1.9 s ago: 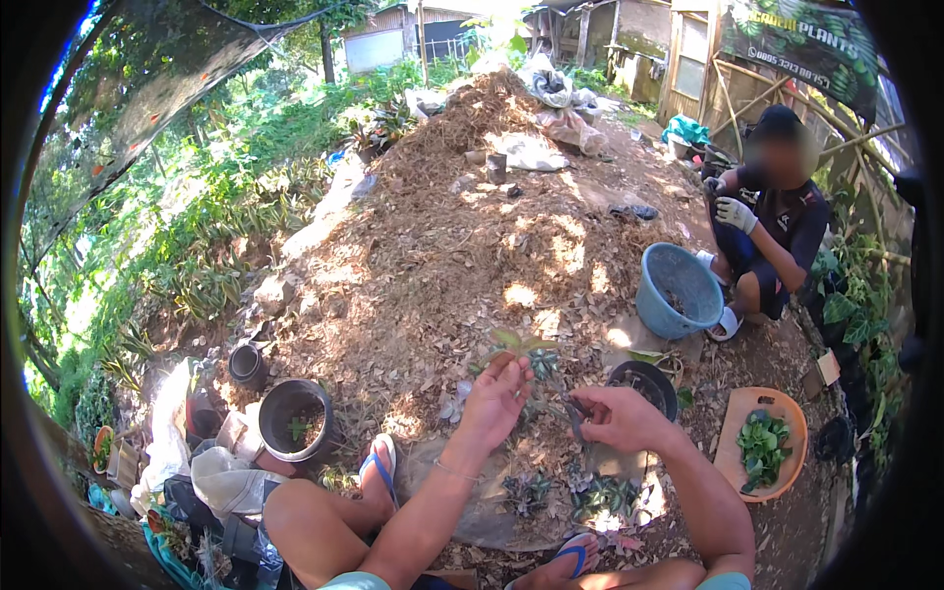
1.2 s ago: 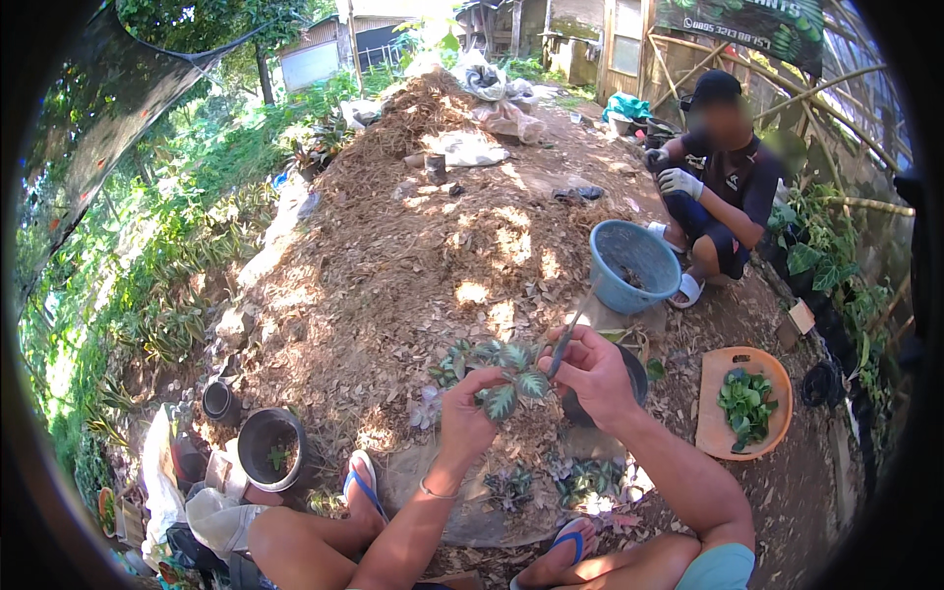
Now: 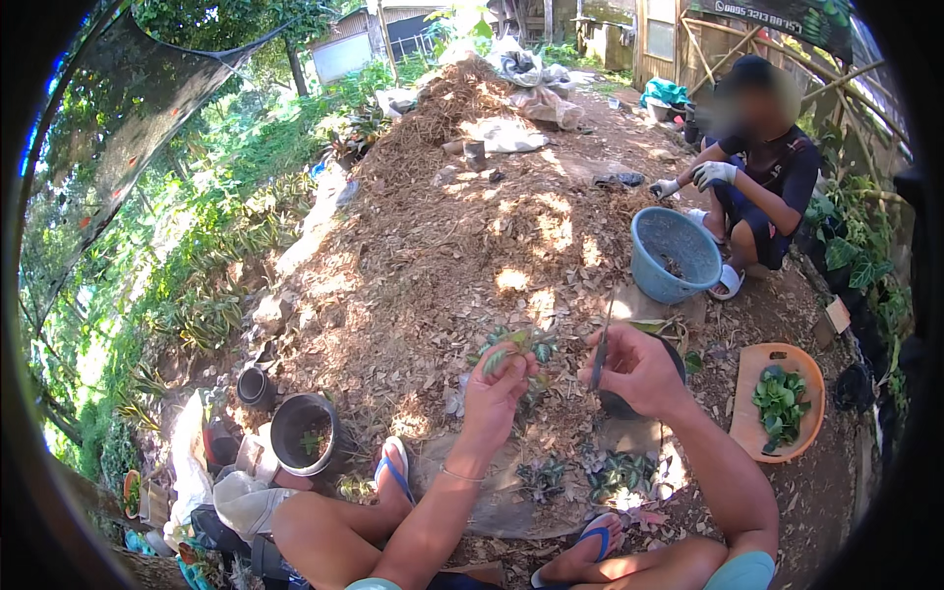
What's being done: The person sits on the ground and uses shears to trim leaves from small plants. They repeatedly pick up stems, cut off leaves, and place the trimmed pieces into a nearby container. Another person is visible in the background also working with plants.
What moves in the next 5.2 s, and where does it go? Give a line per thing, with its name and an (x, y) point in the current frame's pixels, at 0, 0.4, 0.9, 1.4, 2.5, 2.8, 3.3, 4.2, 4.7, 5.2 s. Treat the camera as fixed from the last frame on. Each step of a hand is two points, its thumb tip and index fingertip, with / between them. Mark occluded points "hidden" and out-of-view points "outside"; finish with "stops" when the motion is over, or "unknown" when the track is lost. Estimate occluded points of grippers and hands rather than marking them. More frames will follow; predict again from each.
small metal shears: (600, 351) (595, 353) (612, 332) (605, 333) (577, 356) (571, 377) (574, 390) (578, 397) stops
variegated leafy plant cutting: (507, 351) (552, 364) (576, 346) (569, 346) (535, 347) (513, 349) (529, 357) (538, 367) stops
left hand: (521, 362)/(517, 346) (559, 381)/(549, 370) (464, 496)/(468, 479) (400, 522)/(397, 514) (527, 368)/(532, 358) (515, 362)/(515, 350) (518, 362)/(516, 355) (527, 368)/(521, 363) (527, 369)/(522, 362) (527, 371)/(527, 369)
right hand: (585, 370)/(592, 343) (576, 368)/(583, 346) (599, 346)/(605, 321) (595, 344)/(599, 319) (564, 372)/(567, 351) (593, 410)/(584, 375) (583, 416)/(573, 382) (591, 419)/(571, 388) stops

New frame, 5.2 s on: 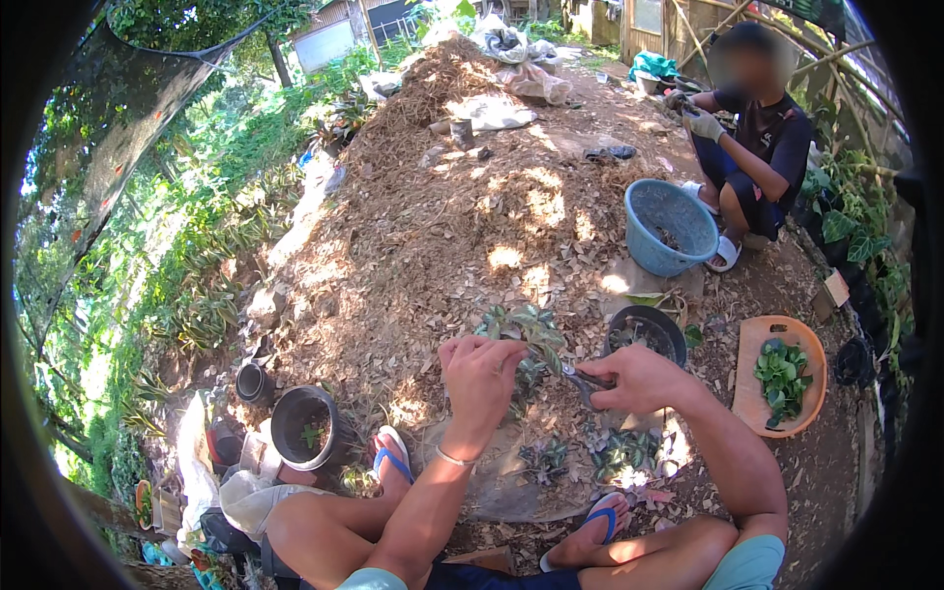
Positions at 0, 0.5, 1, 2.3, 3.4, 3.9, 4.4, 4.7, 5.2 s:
small metal shears: (580, 379) (582, 381) (577, 385) (600, 370) (595, 333) (535, 343) (522, 348) (544, 332) (589, 330)
variegated leafy plant cutting: (538, 342) (542, 354) (538, 357) (510, 346) (566, 357) (523, 330) hidden hidden hidden
plant cutting with purple-backed leaves: hidden hidden hidden hidden hidden hidden (497, 354) (517, 336) (562, 309)
left hand: (523, 351)/(523, 349) (519, 354)/(520, 352) (524, 361)/(520, 337) (502, 355)/(502, 328) (470, 348)/(467, 330) (453, 345)/(447, 322) (465, 335)/(438, 310) (489, 343)/(452, 308) (532, 356)/(503, 337)
right hand: (597, 401)/(577, 369) (596, 400)/(573, 372) (594, 405)/(574, 381) (597, 377)/(585, 352) (586, 347)/(585, 337) (528, 357)/(529, 344) (515, 361)/(515, 352) (529, 341)/(536, 331) (562, 336)/(581, 318)

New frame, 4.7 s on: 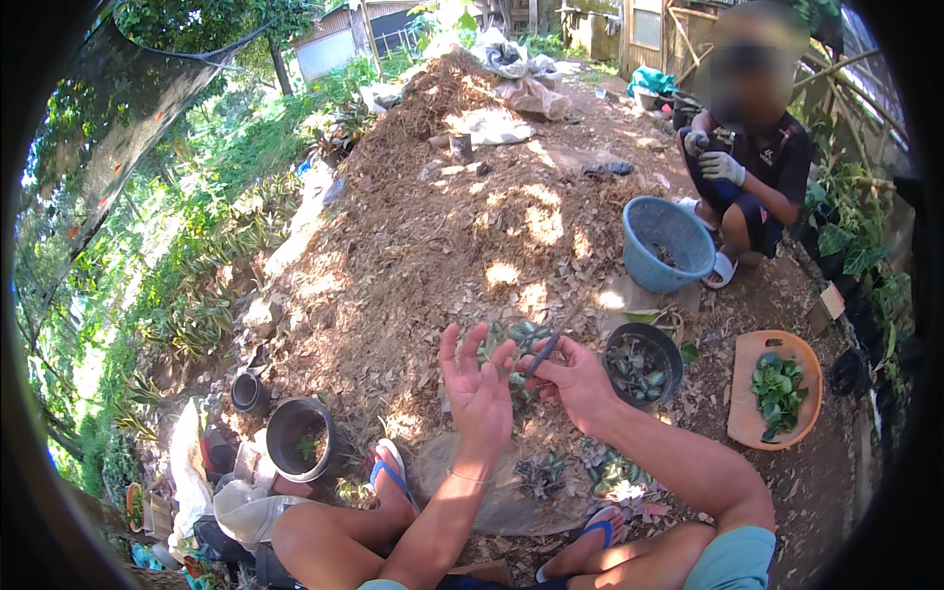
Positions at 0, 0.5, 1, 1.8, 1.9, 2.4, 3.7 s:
small metal shears: (544, 351) (589, 349) (576, 363) (546, 412) (550, 411) (566, 409) (569, 411)
plant cutting with purple-backed leaves: (518, 354) (563, 329) (551, 345) (513, 329) (514, 328) (532, 346) (532, 354)
left hand: (491, 362)/(453, 327) (533, 375)/(505, 356) (550, 383)/(544, 377) (501, 357)/(495, 350) (502, 358)/(496, 351) (513, 365)/(511, 356) (515, 374)/(506, 343)
right hand: (530, 360)/(536, 350) (563, 355)/(582, 338) (558, 371)/(570, 352) (551, 441)/(539, 417) (552, 438)/(541, 414) (573, 426)/(551, 406) (579, 431)/(560, 411)

